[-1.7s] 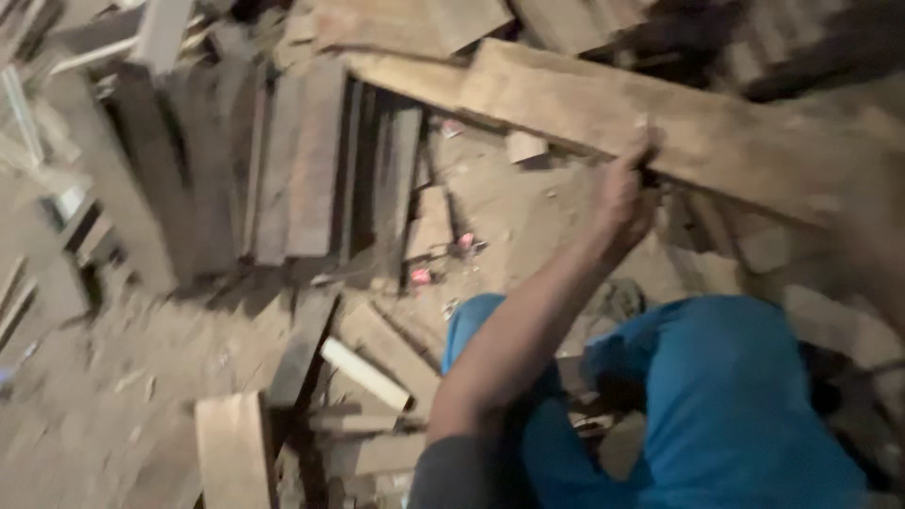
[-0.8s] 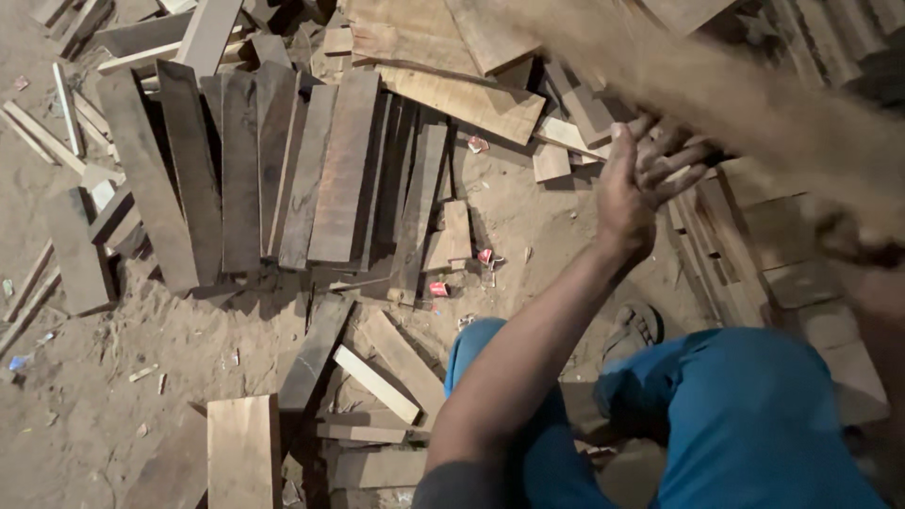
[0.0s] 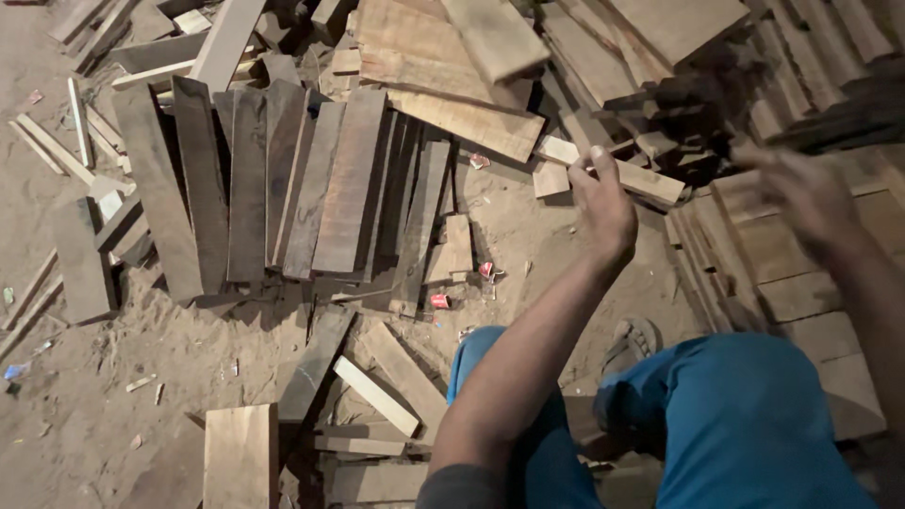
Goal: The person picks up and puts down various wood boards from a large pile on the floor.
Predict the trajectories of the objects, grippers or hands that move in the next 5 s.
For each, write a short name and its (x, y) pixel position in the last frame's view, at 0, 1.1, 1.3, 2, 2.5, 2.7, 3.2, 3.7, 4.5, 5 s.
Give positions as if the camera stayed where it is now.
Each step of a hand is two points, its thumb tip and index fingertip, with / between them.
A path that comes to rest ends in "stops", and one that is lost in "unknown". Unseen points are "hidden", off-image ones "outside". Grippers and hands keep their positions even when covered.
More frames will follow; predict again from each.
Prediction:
narrow light wood plank: hidden outside outside outside (887, 232) (881, 237) (891, 364) outside outside (868, 240)
left hand: (597, 149)/(592, 157) (635, 181)/(646, 201) (656, 203)/(662, 224) (656, 225)/(655, 245) (673, 229)/(673, 246) (681, 232)/(678, 248) (696, 226)/(689, 238) (697, 215)/(690, 224) (727, 233)/(705, 236) (706, 255)/(687, 225)
right hand: (764, 156)/(741, 157) outside outside outside (833, 326)/outside (830, 329)/outside (889, 458)/outside outside (891, 489)/outside outside

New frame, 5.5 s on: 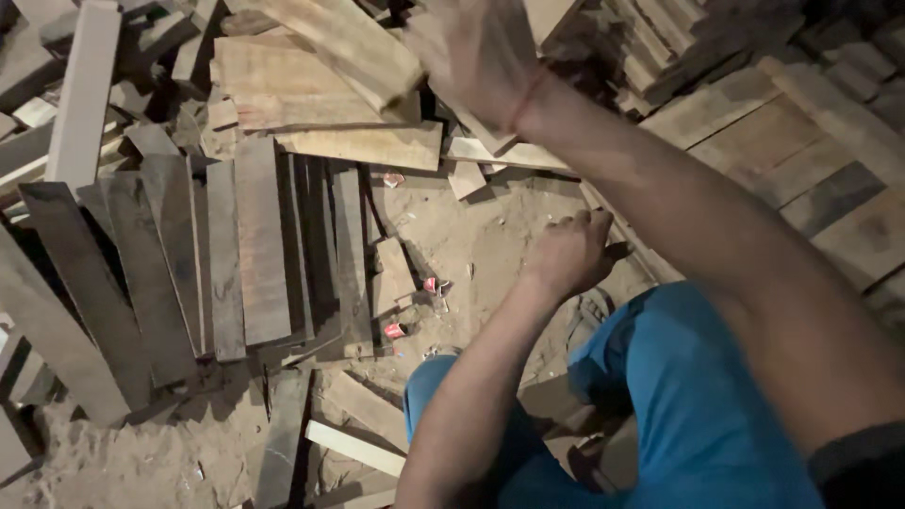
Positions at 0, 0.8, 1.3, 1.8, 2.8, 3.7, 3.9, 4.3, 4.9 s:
narrow light wood plank: (346, 42) (364, 59) stops
tan wood plank with orange end: (841, 120) (841, 120) (841, 120) (820, 143) (824, 143) (779, 219) (822, 297) (882, 344) (889, 328)
left hand: (627, 251)/(603, 225) (587, 278)/(576, 244) (514, 317)/(513, 280) (504, 337)/(502, 300) (574, 302)/(561, 270) (595, 255)/(572, 238) (600, 261)/(579, 233) (593, 257)/(572, 230) (603, 265)/(583, 239)
right hand: (419, 51)/(429, 24) (778, 269)/(803, 245) (850, 242)/outside (812, 245)/(885, 186) (820, 237)/(896, 203) (783, 320)/(825, 319) (862, 394)/outside outside (872, 435)/outside

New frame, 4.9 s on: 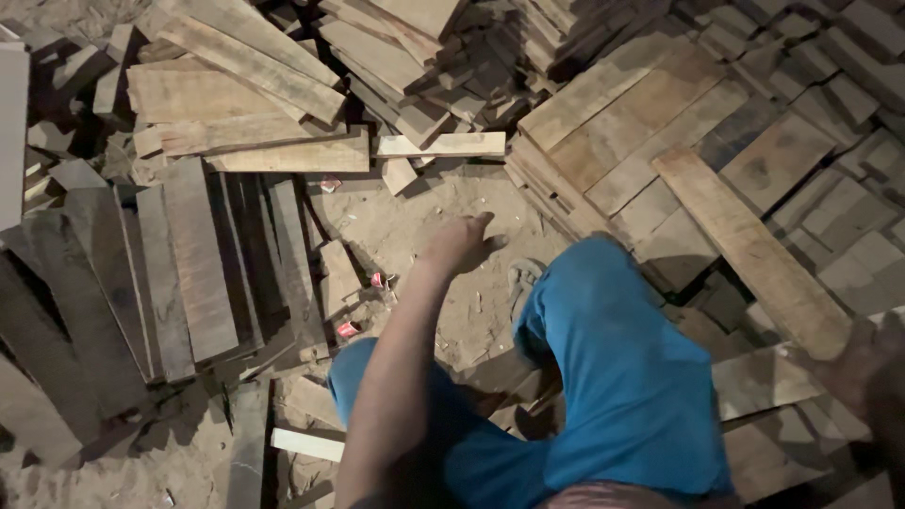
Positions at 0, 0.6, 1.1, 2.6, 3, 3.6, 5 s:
tan wood plank with orange end: (756, 257) (718, 212) (461, 156) (468, 58) (387, 44) (276, 26) (276, 26)
left hand: (505, 240)/(487, 218) (516, 239)/(498, 215) (455, 160)/(462, 153) (369, 139)/(377, 125) (338, 152)/(349, 153) (364, 150)/(360, 146) (436, 144)/(432, 146)
right hand: (761, 357)/(807, 317) (710, 278)/(758, 211) (579, 230)/(594, 148) (478, 159)/(462, 136) (222, 18)/outside (605, 180)/(622, 174) (660, 248)/(683, 249)

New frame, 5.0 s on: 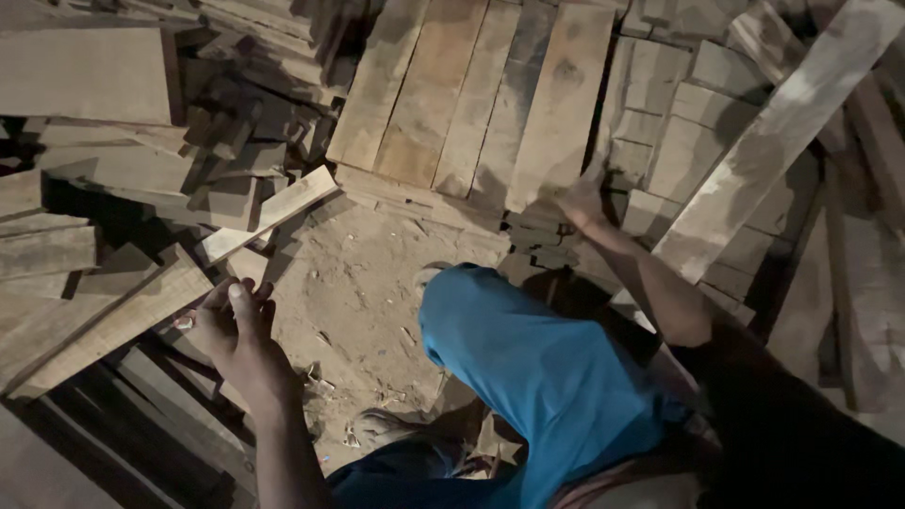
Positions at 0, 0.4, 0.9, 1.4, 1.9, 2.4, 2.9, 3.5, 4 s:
wide orange-tinted board with knot: (563, 106) (565, 107) (660, 129) (679, 147) (663, 151) (629, 156) (337, 212) (214, 266) (231, 285)
left hand: (234, 292)/(236, 286) (243, 289)/(237, 282) (246, 297)/(238, 293) (260, 296)/(253, 292) (267, 295)/(256, 287) (290, 285)/(277, 273) (323, 246)/(344, 221) (208, 299)/(225, 272) (251, 281)/(269, 274)
right hand: (538, 193)/(557, 180) (592, 160)/(594, 164) (763, 197)/(778, 176) (661, 198)/(686, 129) (641, 207)/(665, 126) (619, 216)/(638, 116) (420, 258)/(358, 166) (395, 165)/(395, 102) (407, 211)/(424, 204)

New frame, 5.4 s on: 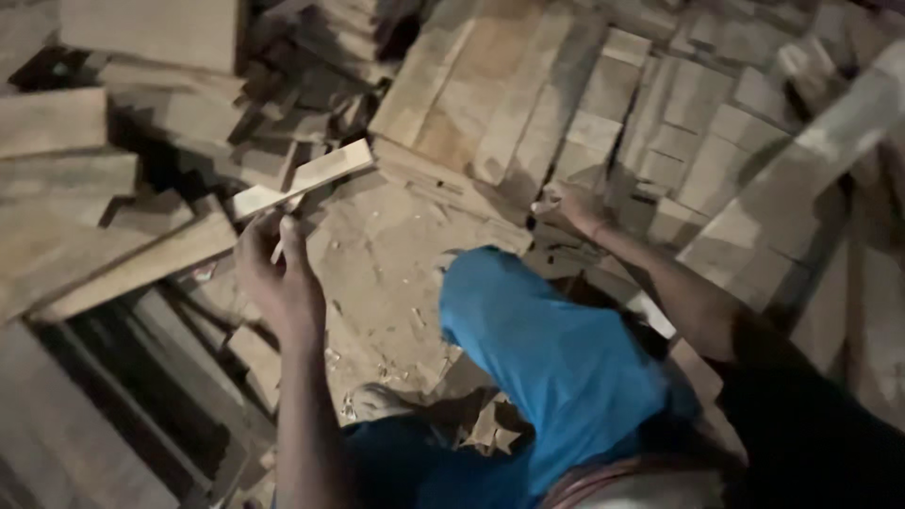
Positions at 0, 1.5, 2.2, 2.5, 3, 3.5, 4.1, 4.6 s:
dark-stained wood plank: (556, 113) (657, 166) (689, 163) (683, 165) (680, 158) (665, 156) (536, 115) (373, 185)
left hand: (285, 223)/(276, 214) (357, 229)/(336, 209) (364, 230)/(343, 210) (367, 235)/(348, 209) (369, 241)/(348, 213) (374, 240)/(351, 215) (392, 232)/(365, 204) (337, 198)/(339, 182)
right hand: (540, 203)/(547, 194) (687, 197)/(709, 169) (673, 234)/(730, 166) (687, 234)/(726, 211) (694, 230)/(751, 172) (695, 218)/(707, 198) (662, 139)/(605, 171) (467, 152)/(426, 228)

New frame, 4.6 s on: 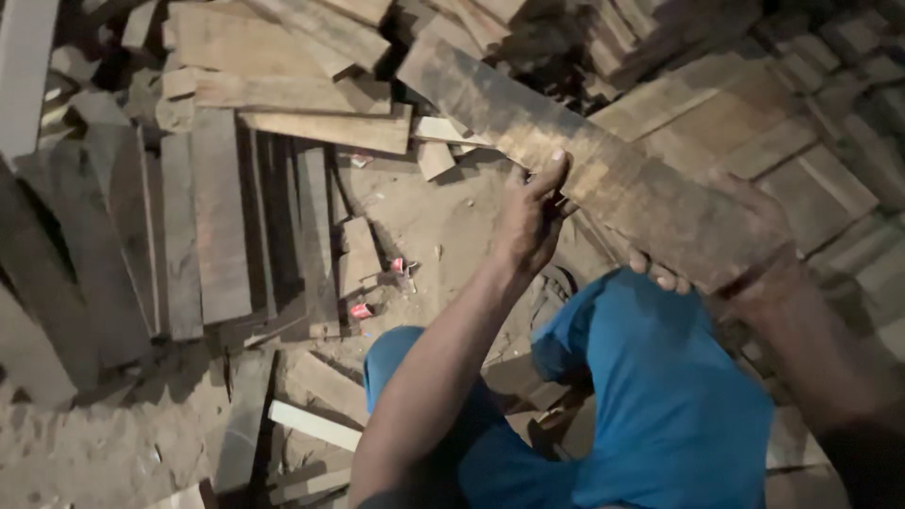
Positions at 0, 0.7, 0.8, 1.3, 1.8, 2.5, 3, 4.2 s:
dark-stained wood plank: (587, 167) (485, 153) (484, 157) (526, 46) outside outside stops
narrow pale wood plank: (742, 156) (742, 156) (742, 156) (742, 156) (742, 156) (742, 156) (735, 153) (801, 279)
left hand: (555, 160)/(554, 151) (500, 155)/(485, 146) (499, 153)/(485, 148) (445, 135)/(465, 140) (519, 164)/(494, 160) (534, 194)/(517, 179) (535, 195)/(516, 180) (544, 207)/(528, 182)
right hand: (730, 175)/(647, 214) (590, 248)/(602, 146) (589, 244)/(610, 139) (537, 103)/outside outside (645, 244)/(676, 226) (622, 225)/(668, 194) (809, 331)/(779, 328)

